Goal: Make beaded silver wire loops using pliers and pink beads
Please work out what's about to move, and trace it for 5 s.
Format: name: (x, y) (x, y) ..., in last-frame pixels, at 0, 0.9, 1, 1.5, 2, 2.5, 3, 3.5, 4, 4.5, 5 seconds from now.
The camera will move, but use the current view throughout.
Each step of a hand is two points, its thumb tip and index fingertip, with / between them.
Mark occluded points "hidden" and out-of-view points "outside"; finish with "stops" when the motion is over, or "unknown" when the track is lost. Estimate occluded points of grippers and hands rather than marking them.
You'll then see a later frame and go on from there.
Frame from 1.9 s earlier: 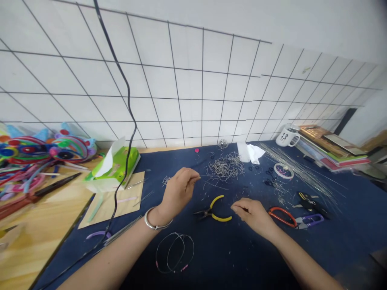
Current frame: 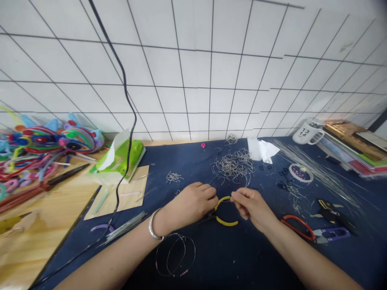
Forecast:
thin silver wire: (224, 199) (228, 199) (226, 199) (228, 194) (228, 186) (230, 183) (225, 206) (223, 206) (223, 196) (222, 189) (221, 188)
left hand: (214, 204)/(214, 206) (219, 203)/(222, 207) (219, 201)/(221, 207) (216, 199)/(219, 204) (214, 195)/(213, 198) (216, 192)/(213, 196) (218, 204)/(220, 212) (209, 203)/(215, 211) (205, 190)/(207, 197) (203, 185)/(206, 190) (199, 183)/(204, 187)
right hand: (234, 193)/(234, 201) (237, 194)/(235, 201) (234, 199)/(233, 205) (239, 200)/(238, 195) (244, 188)/(242, 188) (251, 194)/(260, 201) (231, 205)/(227, 210) (230, 208)/(229, 214) (242, 198)/(239, 204) (245, 192)/(241, 197) (244, 193)/(241, 196)

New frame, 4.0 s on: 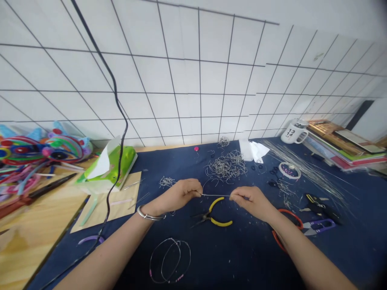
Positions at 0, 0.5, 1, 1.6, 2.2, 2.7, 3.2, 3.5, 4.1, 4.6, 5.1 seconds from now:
thin silver wire: (215, 196) (215, 190) (214, 189) (214, 191) (217, 185) (217, 183) (216, 190) (216, 191) (215, 193) (216, 191) (215, 194)
left hand: (198, 191)/(200, 198) (196, 187)/(199, 191) (193, 185)/(197, 189) (192, 187)/(197, 193) (196, 186)/(199, 188) (196, 186)/(202, 184) (190, 186)/(199, 188) (192, 189)/(200, 190) (192, 186)/(200, 188) (198, 193)/(201, 191) (198, 201)/(201, 200)
right hand: (234, 196)/(232, 203) (237, 191)/(233, 196) (236, 192)/(234, 196) (238, 195)/(237, 200) (239, 190)/(236, 192) (237, 191)/(235, 195) (237, 192)/(234, 194) (235, 192)/(233, 195) (233, 196)/(231, 199) (236, 193)/(232, 192) (235, 194)/(232, 196)

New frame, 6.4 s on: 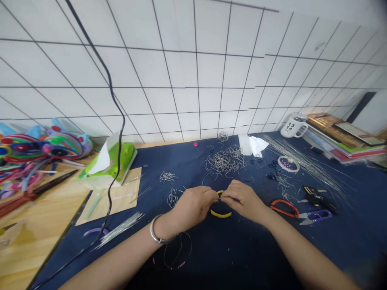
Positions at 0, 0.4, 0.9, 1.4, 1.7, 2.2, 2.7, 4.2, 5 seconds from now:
thin silver wire: (220, 196) (221, 191) (220, 191) (220, 190) (220, 188) (226, 187) (276, 178) (290, 193) (284, 192)
red-handled scissors: (278, 211) (278, 211) (278, 211) (278, 211) (278, 211) (276, 215) (302, 224) (305, 215) (297, 212)
left hand: (213, 199)/(217, 203) (213, 191)/(213, 197) (213, 192)/(212, 197) (213, 193)/(212, 197) (211, 191)/(211, 195) (216, 191)/(214, 197) (264, 185)/(259, 191) (284, 197)/(279, 203) (279, 195)/(276, 201)
right hand: (224, 199)/(222, 202) (233, 192)/(230, 196) (233, 194)/(232, 199) (231, 193)/(228, 195) (270, 209)/(264, 200) (291, 228)/(272, 207) (299, 221)/(286, 215) (305, 209)/(293, 206) (295, 204)/(286, 203)

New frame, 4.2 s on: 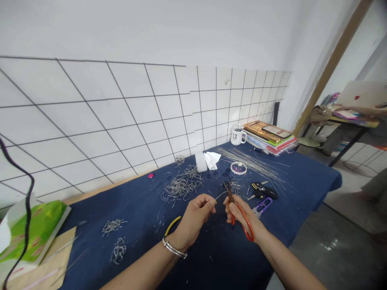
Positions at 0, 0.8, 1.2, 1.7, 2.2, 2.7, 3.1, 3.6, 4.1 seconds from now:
thin silver wire: (220, 195) (217, 196) (212, 192) (150, 220) (132, 226) (140, 215) (141, 216) (137, 218) (127, 213)
red-handled scissors: (236, 209) (234, 209) (232, 202) (228, 205) (228, 200) stops
left hand: (215, 201)/(214, 208) (212, 200)/(213, 207) (207, 197)/(207, 203) (142, 224)/(144, 230) (126, 229)/(130, 234) (124, 223)/(129, 225) (127, 225)/(131, 228) (111, 231)/(124, 227) (110, 214)/(117, 213)
right hand: (230, 205)/(227, 205) (226, 203)/(224, 205) (223, 199)/(223, 202) (221, 205)/(220, 199) (140, 222)/(139, 227) (155, 209)/(153, 213) (156, 210)/(155, 214) (153, 215)/(156, 217) (146, 196)/(139, 204)

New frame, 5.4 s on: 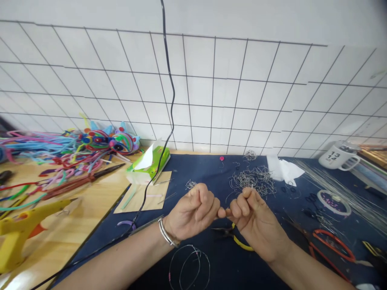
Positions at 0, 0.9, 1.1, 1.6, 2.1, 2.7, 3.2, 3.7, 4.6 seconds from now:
thin silver wire: (226, 200) (222, 207) (221, 210) (221, 215) (220, 217) (219, 213) (218, 212) (215, 210) (217, 215)
yellow-handled pliers: (236, 236) (236, 236) (236, 236) (236, 236) (236, 236) (236, 236) (236, 236) (236, 236) (249, 229)
left hand: (201, 192)/(203, 202) (218, 198)/(217, 199) (220, 205)/(219, 205) (220, 210)/(220, 208) (218, 214)/(219, 214) (214, 205)/(220, 208) (214, 202)/(218, 206) (214, 204)/(216, 202) (215, 204)/(215, 206)
right hand: (251, 193)/(246, 194) (228, 200)/(226, 202) (227, 204)/(224, 208) (226, 207)/(223, 212) (226, 210)/(226, 217) (225, 208)/(223, 212) (225, 205)/(222, 206) (240, 247)/(229, 221) (252, 230)/(249, 226)

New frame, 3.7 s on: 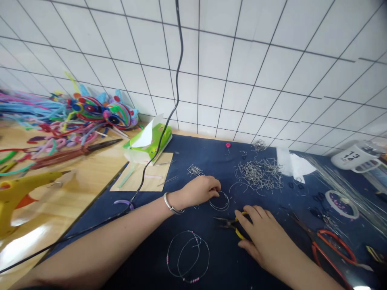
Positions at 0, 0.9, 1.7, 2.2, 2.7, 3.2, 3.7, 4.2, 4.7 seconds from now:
thin silver wire: (219, 201) (221, 206) (223, 208) (229, 210) (232, 210) (236, 213) (235, 209) (233, 208) (240, 202)
yellow-handled pliers: (237, 225) (252, 223) (253, 210) (251, 212) (250, 214) (249, 214) (250, 214) (249, 213) (248, 204)
left hand: (219, 194)/(220, 193) (220, 195)/(219, 197) (225, 195)/(228, 198) (229, 196)/(231, 201) (236, 206)/(238, 210) (238, 208)/(236, 214) (240, 207)/(239, 210) (240, 206)/(238, 210) (235, 199)/(234, 202)
right hand: (243, 241)/(234, 215) (258, 227)/(254, 222) (257, 214)/(255, 205) (253, 216)/(252, 210) (253, 217)/(252, 211) (251, 217)/(250, 210) (252, 218)/(251, 212) (253, 217)/(252, 212) (253, 209)/(255, 200)

